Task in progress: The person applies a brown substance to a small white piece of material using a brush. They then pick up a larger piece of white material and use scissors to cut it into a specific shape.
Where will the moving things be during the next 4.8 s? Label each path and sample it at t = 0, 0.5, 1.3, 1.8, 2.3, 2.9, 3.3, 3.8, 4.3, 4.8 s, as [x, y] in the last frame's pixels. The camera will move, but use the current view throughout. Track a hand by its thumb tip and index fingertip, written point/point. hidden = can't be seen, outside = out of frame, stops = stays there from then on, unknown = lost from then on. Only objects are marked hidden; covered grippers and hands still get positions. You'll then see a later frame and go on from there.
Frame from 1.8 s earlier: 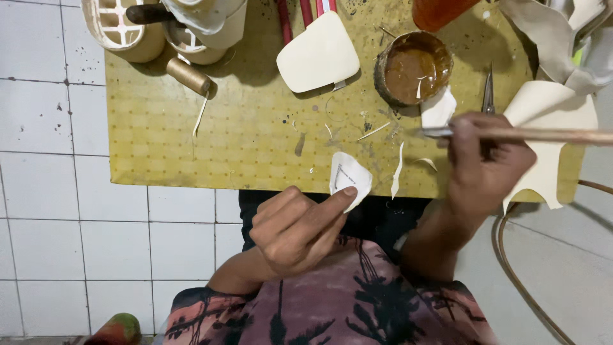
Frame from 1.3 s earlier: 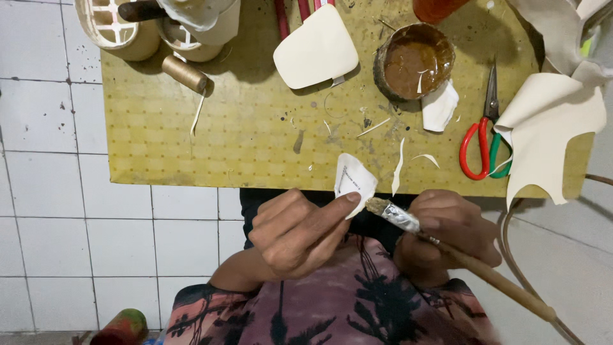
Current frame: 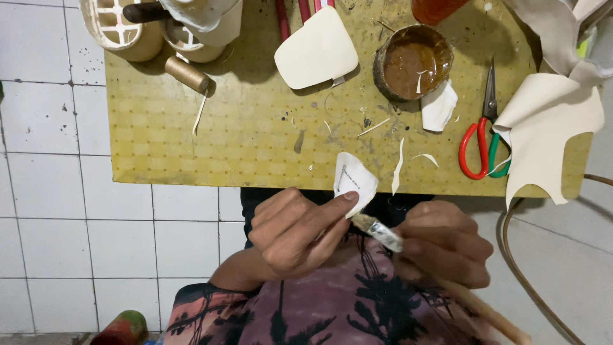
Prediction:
wooden-handled glue brush: [436, 275] [456, 248] [467, 248] [450, 256] [470, 242] [513, 168] [470, 109] [454, 112] [449, 233] [400, 257]
small white padded piece with printed label: [354, 182] [351, 186] [351, 189] [351, 191] [353, 194] [332, 190] [328, 178] [332, 165] [338, 160] [343, 160]
left hand: [348, 207]/[349, 202] [341, 213]/[347, 208] [339, 216]/[343, 210] [342, 218]/[343, 211] [340, 221]/[344, 215] [334, 189]/[323, 158] [331, 195]/[299, 147] [328, 190]/[291, 183] [333, 190]/[303, 195] [340, 195]/[308, 198]
right hand: [398, 263]/[415, 256] [431, 239]/[420, 232] [440, 254]/[430, 226] [415, 239]/[412, 234] [435, 238]/[440, 220] [475, 146]/[482, 138] [436, 93]/[438, 85] [432, 93]/[439, 89] [456, 227]/[430, 189] [403, 283]/[379, 244]

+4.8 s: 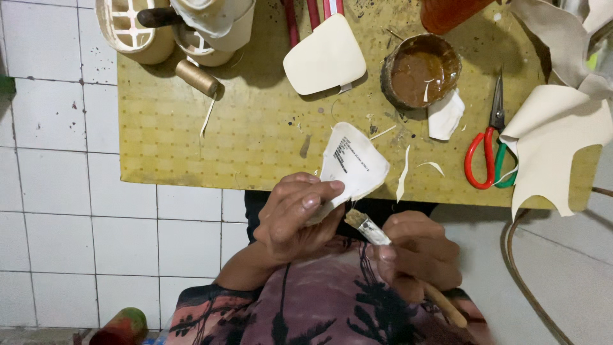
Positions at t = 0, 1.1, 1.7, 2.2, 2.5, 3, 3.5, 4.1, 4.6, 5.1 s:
wooden-handled glue brush: [404, 266] [421, 263] [414, 271] [429, 267] [440, 257] [474, 253] [455, 204] [451, 199] [425, 285] [424, 289]
small white padded piece with printed label: [350, 168] [351, 175] [357, 181] [352, 183] [351, 186] [329, 202] [353, 222] [355, 214] [345, 202] [343, 201]
left hand: [345, 202]/[314, 206] [345, 208]/[310, 209] [348, 214]/[317, 202] [347, 218]/[310, 208] [348, 222]/[313, 219] [321, 208]/[288, 184] [344, 224]/[324, 138] [348, 224]/[324, 186] [349, 226]/[306, 207] [345, 225]/[302, 207]
right hand: [406, 293]/[383, 253] [419, 271]/[409, 261] [415, 275]/[399, 265] [449, 290]/[415, 264] [455, 292]/[418, 251] [500, 278]/[465, 239] [389, 247]/[466, 184] [402, 223]/[452, 196] [421, 286]/[403, 274] [429, 305]/[405, 274]

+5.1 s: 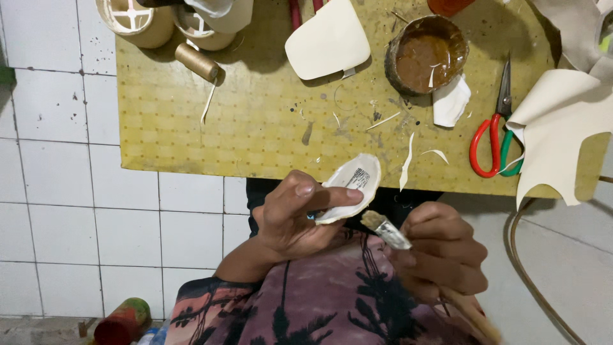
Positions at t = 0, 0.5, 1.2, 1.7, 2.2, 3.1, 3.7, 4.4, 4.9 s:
wooden-handled glue brush: [431, 276] [440, 259] [455, 262] [441, 272] [450, 260] [463, 245] [458, 196] [466, 248] [417, 273]
small white padded piece with printed label: [349, 187] [349, 203] [349, 205] [345, 207] [341, 211] [334, 216] [339, 218] [339, 195] [333, 199]
left hand: [350, 212]/[307, 192] [353, 217]/[297, 187] [335, 216]/[304, 181] [331, 224]/[299, 175] [328, 227]/[299, 177] [323, 226]/[293, 174] [322, 220]/[285, 155] [342, 205]/[302, 168] [345, 206]/[289, 173]
right hand: [436, 292]/[410, 262] [431, 255]/[420, 252] [453, 278]/[433, 256] [424, 255]/[420, 258] [430, 253]/[424, 248] [441, 245]/[426, 234] [439, 224]/[442, 185] [457, 238]/[454, 218] [401, 273]/[392, 239]

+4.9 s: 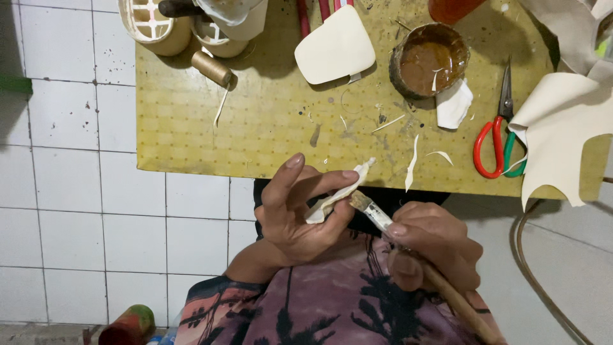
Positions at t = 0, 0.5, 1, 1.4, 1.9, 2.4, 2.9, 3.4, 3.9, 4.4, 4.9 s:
wooden-handled glue brush: [421, 264] [420, 258] [441, 255] [441, 252] [407, 191] [436, 182] [442, 171] [434, 171] stops
small white padded piece with printed label: [340, 193] [342, 195] [340, 195] [329, 200] [345, 178] [343, 135] [375, 3] outside outside outside outside
left hand: [351, 201]/[300, 167] [345, 196]/[296, 159] [340, 199]/[286, 149] [335, 202]/[286, 147] [345, 185]/[322, 142] [333, 142]/[309, 94] [351, 10]/outside outside outside outside outside
right hand: [407, 263]/[397, 232] [406, 254]/[399, 226] [424, 244]/[409, 225] [429, 243]/[414, 220] [365, 193]/[396, 175] [411, 168]/[438, 157] [425, 166]/[448, 156] [419, 169]/[441, 160] [422, 170]/[437, 162] [421, 170]/[436, 161] [418, 166]/[433, 161]

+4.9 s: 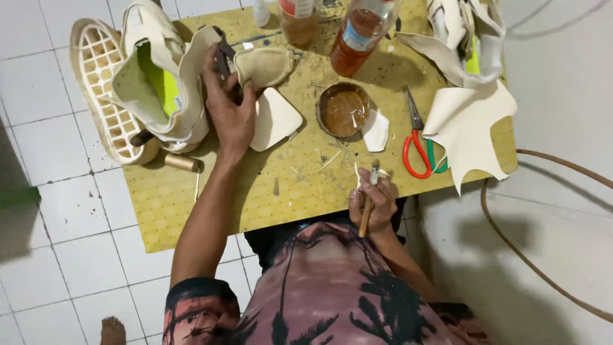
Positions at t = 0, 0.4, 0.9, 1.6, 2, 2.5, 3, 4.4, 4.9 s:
wooden-handled glue brush: [369, 198] [370, 200] [371, 199] [368, 192] [368, 195] [368, 199] [386, 153] [367, 123] [367, 123]
small white padded piece with printed label: [264, 67] [267, 81] [266, 80] [265, 72] [268, 72] [267, 72] [263, 77] stops
cream shoe upper with lime insole: [161, 81] [161, 81] [161, 81] [161, 81] [161, 81] [161, 81] [161, 81] [178, 107] [174, 105]
left hand: [248, 87]/[216, 52] [251, 103]/[268, 68] [233, 116]/[245, 66] [250, 105]/[248, 66] [256, 102]/[254, 67] [266, 101]/[259, 69] [275, 123]/[288, 130] [196, 145]/[176, 144] [188, 144]/[150, 142]
right hand: [356, 196]/[364, 190] [355, 198]/[363, 193] [360, 197]/[368, 191] [357, 190]/[364, 183] [356, 193]/[362, 185] [356, 196]/[361, 189] [378, 144]/[367, 138] [447, 165]/[486, 135] [474, 177]/[511, 152]

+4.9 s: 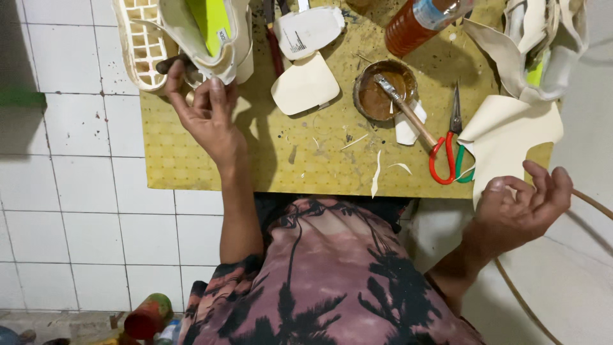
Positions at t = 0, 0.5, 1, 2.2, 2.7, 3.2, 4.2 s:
large cream sheet with cutouts: [508, 139] [506, 137] [511, 136] hidden hidden [470, 214] [353, 130]
cream shoe upper with lime insole: [211, 36] [215, 31] [223, 15] [206, 22] [215, 46] [171, 109] [270, 193]
left hand: [218, 83]/[179, 71] [229, 86]/[185, 68] [242, 107]/[199, 92] [212, 67]/[189, 35] [239, 88]/[197, 74] [200, 144]/[160, 136] [299, 223]/[287, 195]
right hand: [507, 193]/[559, 176] [499, 165]/[529, 147] [515, 157]/[565, 144] unknown

